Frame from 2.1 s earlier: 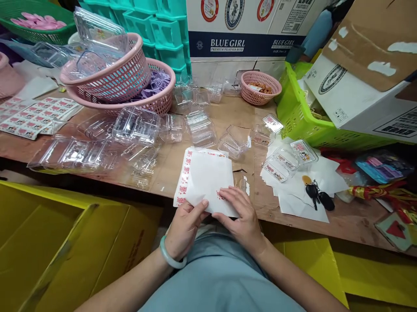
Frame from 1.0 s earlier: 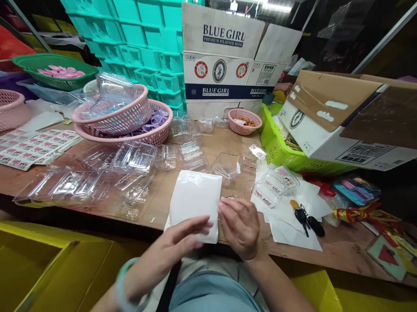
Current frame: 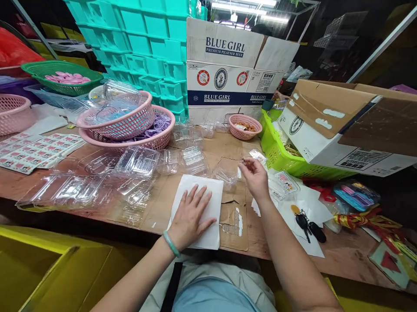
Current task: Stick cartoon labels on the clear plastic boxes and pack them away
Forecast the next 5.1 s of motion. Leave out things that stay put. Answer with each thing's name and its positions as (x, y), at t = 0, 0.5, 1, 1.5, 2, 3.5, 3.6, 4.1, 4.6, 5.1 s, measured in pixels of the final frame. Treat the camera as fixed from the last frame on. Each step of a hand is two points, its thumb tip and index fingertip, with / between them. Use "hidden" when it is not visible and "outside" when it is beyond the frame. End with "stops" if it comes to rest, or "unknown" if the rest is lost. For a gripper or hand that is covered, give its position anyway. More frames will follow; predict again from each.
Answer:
white label backing sheet: (197, 211) (197, 211) (197, 211) (197, 211) (197, 211) (197, 211) (197, 211) (196, 213) (207, 239) (268, 221)
clear plastic box: (225, 172) (225, 169) (209, 188) (204, 196) (206, 201) (266, 189) (273, 190) (305, 194) (305, 194) hidden
cartoon label sticker: (244, 162) (237, 163) (234, 158) (209, 187) (205, 204) (266, 190) (271, 191) (294, 196) hidden hidden
labelled clear plastic box: (266, 201) (266, 201) (266, 201) (266, 201) (266, 201) (266, 201) (266, 201) (266, 201) (266, 201) (275, 185)
left hand: (215, 220)/(213, 197) (208, 182)/(213, 182) (202, 198)/(199, 180) (201, 200)/(200, 190) (198, 196)/(203, 190) (235, 221)/(230, 196) (237, 230)/(235, 204) (173, 214)/(174, 203) (199, 221)/(192, 196) (240, 218)/(260, 212)
right hand: (237, 169)/(239, 163) (233, 171)/(234, 161) (222, 181)/(234, 161) (220, 188)/(220, 187) (214, 201)/(216, 205) (255, 202)/(258, 188) unknown

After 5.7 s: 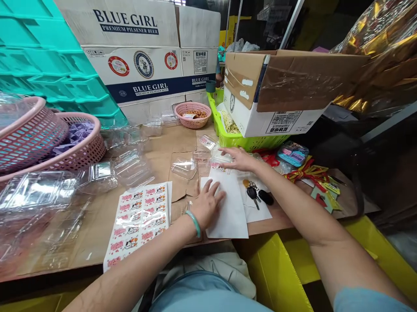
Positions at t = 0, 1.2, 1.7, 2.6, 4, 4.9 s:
white label backing sheet: (225, 205) (229, 193) stops
cartoon label sheet: (139, 222) (139, 222) (137, 220) (155, 208) (157, 215) (157, 215)
clear plastic box: (183, 166) (183, 166) (183, 166) (183, 166) (180, 167) (148, 210)
cartoon label sticker: hidden hidden (124, 249) (148, 240) (188, 158) (139, 211)
labelled clear plastic box: (222, 162) (217, 179) stops
left hand: (218, 205)/(227, 194) (90, 265)/(92, 264) (88, 278)/(102, 279) (142, 243)/(148, 247) (139, 207)/(145, 193) (122, 216)/(134, 203)
right hand: (221, 163)/(218, 149) (130, 290)/(117, 255) (126, 266)/(116, 267) (153, 244)/(150, 243) (176, 180)/(183, 154) (129, 214)/(140, 213)

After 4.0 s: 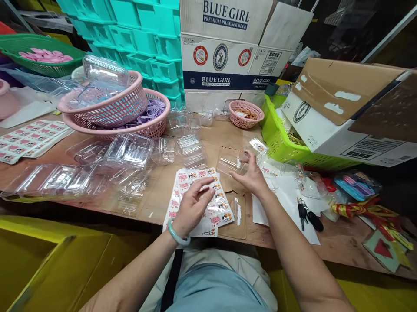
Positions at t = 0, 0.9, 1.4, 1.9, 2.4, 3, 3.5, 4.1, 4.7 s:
clear plastic box: (231, 162) (204, 193) (203, 193) (203, 193) (203, 193) (205, 192) (217, 194) (225, 196) (223, 196)
cartoon label sticker: (246, 156) (212, 193) (206, 192) (206, 193) (207, 192) (211, 190) (219, 195) (227, 197) (225, 195)
left hand: (214, 189)/(215, 178) (193, 191)/(197, 183) (192, 190)/(197, 183) (191, 191)/(198, 184) (199, 196)/(198, 185) (203, 196)/(200, 183) (214, 197)/(212, 183) (218, 196)/(219, 189) (222, 198)/(218, 187)
right hand: (231, 173)/(244, 151) (209, 193)/(211, 194) (203, 192)/(206, 195) (202, 193)/(204, 195) (203, 193)/(206, 197) (214, 192)/(218, 197) (224, 189)/(226, 179) (233, 193)/(235, 180) (227, 204)/(224, 205)

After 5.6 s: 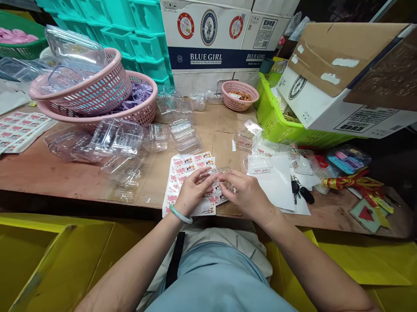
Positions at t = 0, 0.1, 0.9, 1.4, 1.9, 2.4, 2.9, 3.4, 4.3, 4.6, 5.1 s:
clear plastic box: (218, 179) (218, 179) (218, 178) (218, 178) (216, 177) (215, 179) (224, 182) (256, 181) (286, 179) stops
cartoon label sticker: (218, 177) (218, 177) (217, 176) (218, 177) (216, 177) (216, 179) (225, 182) (257, 180) (277, 182) stops
left hand: (218, 176)/(213, 168) (218, 176)/(213, 169) (215, 173)/(212, 168) (216, 173)/(212, 168) (212, 173)/(210, 169) (207, 174)/(208, 169) (221, 180)/(221, 169) (233, 189)/(235, 169) (183, 217)/(181, 208) (189, 210)/(190, 213) (191, 203)/(196, 203)
right hand: (224, 182)/(219, 182) (224, 183)/(220, 184) (222, 178)/(222, 178) (222, 177)/(218, 180) (222, 183)/(220, 186) (212, 199)/(203, 189) (239, 175)/(233, 168) (262, 186)/(270, 173) (213, 215)/(205, 199) (200, 217)/(194, 198) (192, 204)/(184, 201)

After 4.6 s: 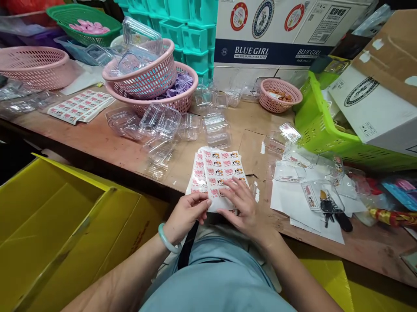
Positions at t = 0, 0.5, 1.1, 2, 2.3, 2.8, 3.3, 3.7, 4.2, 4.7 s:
clear plastic box: (218, 137) (218, 137) (218, 137) (218, 137) (218, 137) (218, 131) (229, 129) (223, 147) (216, 144) (220, 164)
cartoon label sticker: (220, 192) (218, 189) (219, 183) (229, 176) (229, 174) (244, 141) (259, 108) (239, 130) (238, 130) (228, 163)
left hand: (214, 201)/(212, 203) (217, 194)/(220, 196) (216, 196)/(213, 199) (215, 184)/(220, 180) (224, 169)/(227, 171) (215, 143)/(220, 125) (231, 130)/(228, 128) (228, 154)/(223, 136) (212, 150)/(209, 140) (215, 169)/(220, 157)
right hand: (221, 210)/(219, 191) (217, 195)/(209, 191) (222, 183)/(219, 184) (233, 177)/(230, 168) (235, 169)/(237, 161) (227, 139)/(220, 118) (239, 140)/(262, 100) (221, 159)/(242, 119) (220, 149)/(224, 132) (233, 156)/(232, 160)

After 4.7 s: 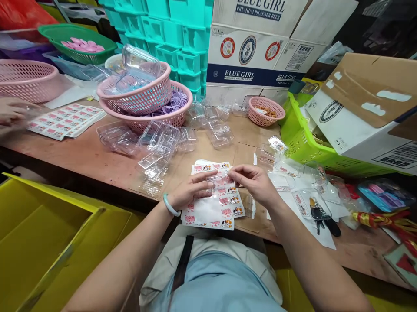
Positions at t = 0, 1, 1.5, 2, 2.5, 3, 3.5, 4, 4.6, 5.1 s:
cartoon label sheet: (216, 192) (216, 192) (216, 192) (216, 192) (216, 192) (218, 187) (214, 186) (212, 187) stops
clear plastic box: (218, 179) (219, 186) (224, 181) (262, 162) stops
cartoon label sticker: (227, 179) (222, 186) (225, 183) (260, 162) stops
cartoon label sticker: hidden hidden hidden hidden (205, 193) (204, 194) (201, 194) (200, 194) (215, 184) (218, 176)
left hand: (213, 184)/(217, 171) (213, 185)/(219, 174) (221, 185)/(220, 173) (216, 174)/(215, 166) (197, 194)/(190, 184) (208, 202)/(208, 200) (202, 198)/(203, 200) (202, 193)/(201, 199) (199, 199)/(194, 201) (218, 172)/(221, 175)
right hand: (231, 171)/(230, 175) (222, 180)/(222, 185) (234, 178)/(249, 161) (262, 171)/(270, 157) (204, 213)/(204, 190) (203, 201)/(201, 190) (201, 202)/(198, 193) (199, 201)/(197, 194) (221, 180)/(217, 181) (219, 186)/(224, 168)

